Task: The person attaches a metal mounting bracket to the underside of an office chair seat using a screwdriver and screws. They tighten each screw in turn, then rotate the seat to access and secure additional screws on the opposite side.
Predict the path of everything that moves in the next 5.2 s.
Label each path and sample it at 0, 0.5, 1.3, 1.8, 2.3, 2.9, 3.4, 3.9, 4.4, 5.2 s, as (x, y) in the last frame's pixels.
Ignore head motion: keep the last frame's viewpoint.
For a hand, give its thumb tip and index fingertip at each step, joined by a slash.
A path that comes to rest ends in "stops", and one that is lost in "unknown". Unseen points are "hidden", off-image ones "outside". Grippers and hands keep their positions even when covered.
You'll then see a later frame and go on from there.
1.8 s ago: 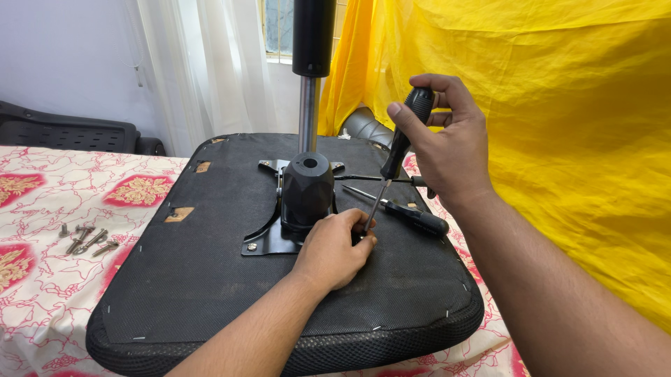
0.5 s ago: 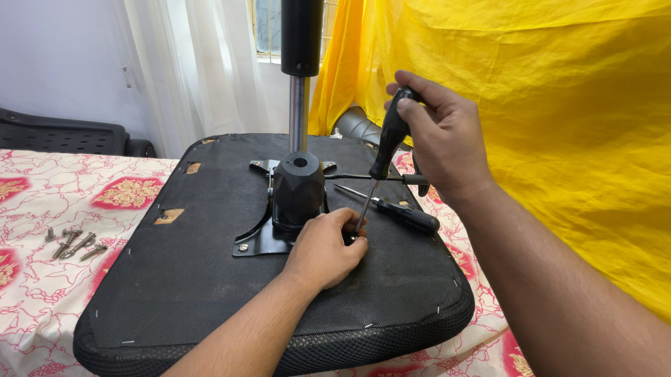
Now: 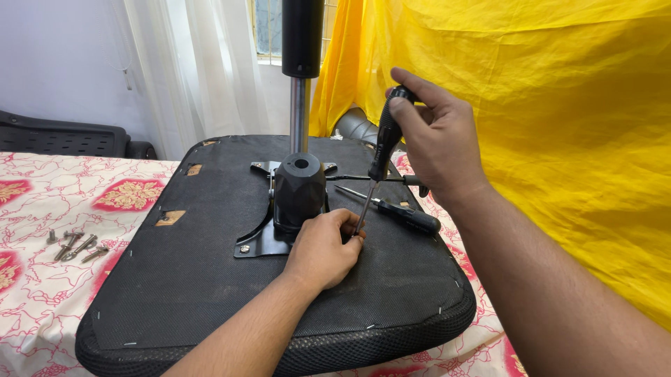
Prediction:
black-handled screwdriver: (383, 156) (376, 157) (378, 159) (377, 158) (381, 162) (379, 163) (379, 162) (378, 162) (378, 161) (368, 163)
right hand: (390, 99)/(390, 73) (392, 97)/(379, 81) (387, 98)/(383, 73) (382, 110)/(384, 86) (380, 103)/(382, 90) (391, 92)/(382, 84) (381, 97)/(380, 87) (382, 97)/(381, 82) (368, 99)/(378, 90) (352, 96)/(351, 92)

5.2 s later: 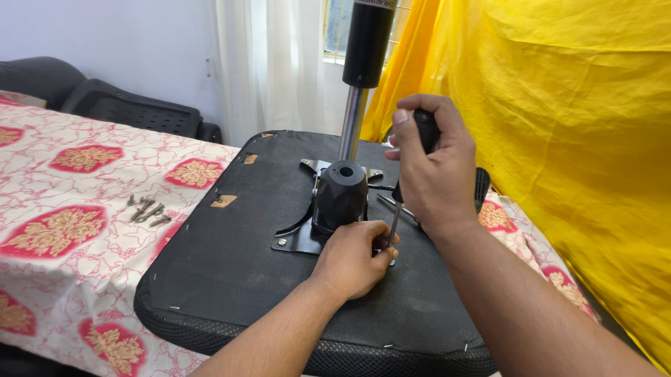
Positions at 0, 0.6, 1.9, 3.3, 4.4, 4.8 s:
left hand: (396, 252)/(392, 245) (383, 253)/(378, 245) (386, 262)/(385, 242) (388, 257)/(386, 244) (385, 267)/(387, 232) (366, 229)/(388, 220)
right hand: (400, 115)/(400, 110) (404, 116)/(412, 103) (417, 126)/(426, 112) (438, 120)/(428, 108) stops

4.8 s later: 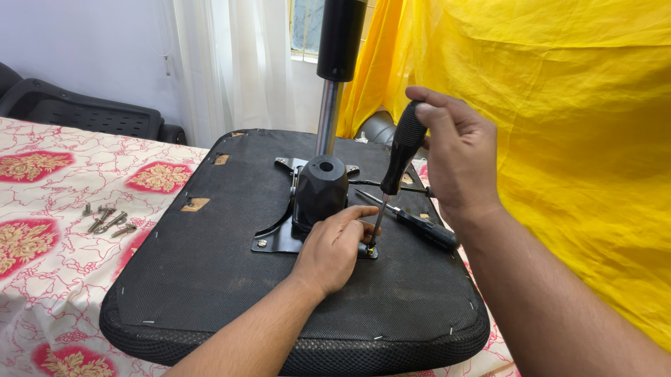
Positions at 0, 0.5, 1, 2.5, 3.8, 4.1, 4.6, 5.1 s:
left hand: (356, 220)/(375, 210) (355, 222)/(375, 219) (358, 223)/(377, 230) stops
right hand: (419, 105)/(407, 91) (420, 107)/(408, 90) (434, 110)/(418, 90) (438, 108)/(414, 95) (436, 106)/(418, 89) (400, 119)/(408, 102) (420, 106)/(413, 89) (423, 107)/(405, 92)

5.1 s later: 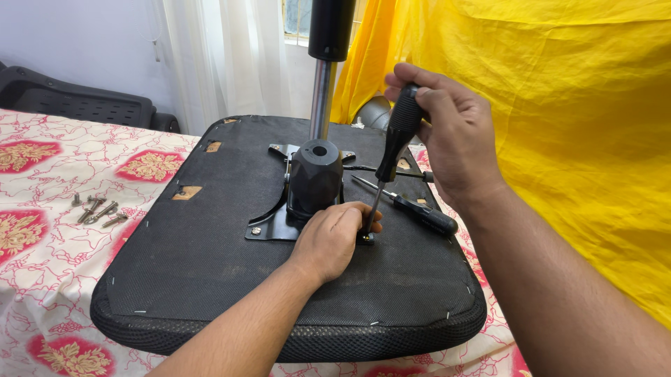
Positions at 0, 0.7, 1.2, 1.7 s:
left hand: (353, 209)/(376, 218) (378, 217)/(376, 205) (380, 219)/(379, 208) (367, 215)/(374, 191)
right hand: (420, 90)/(401, 74) (428, 90)/(405, 76) (397, 98)/(412, 80) (397, 100)/(400, 66)

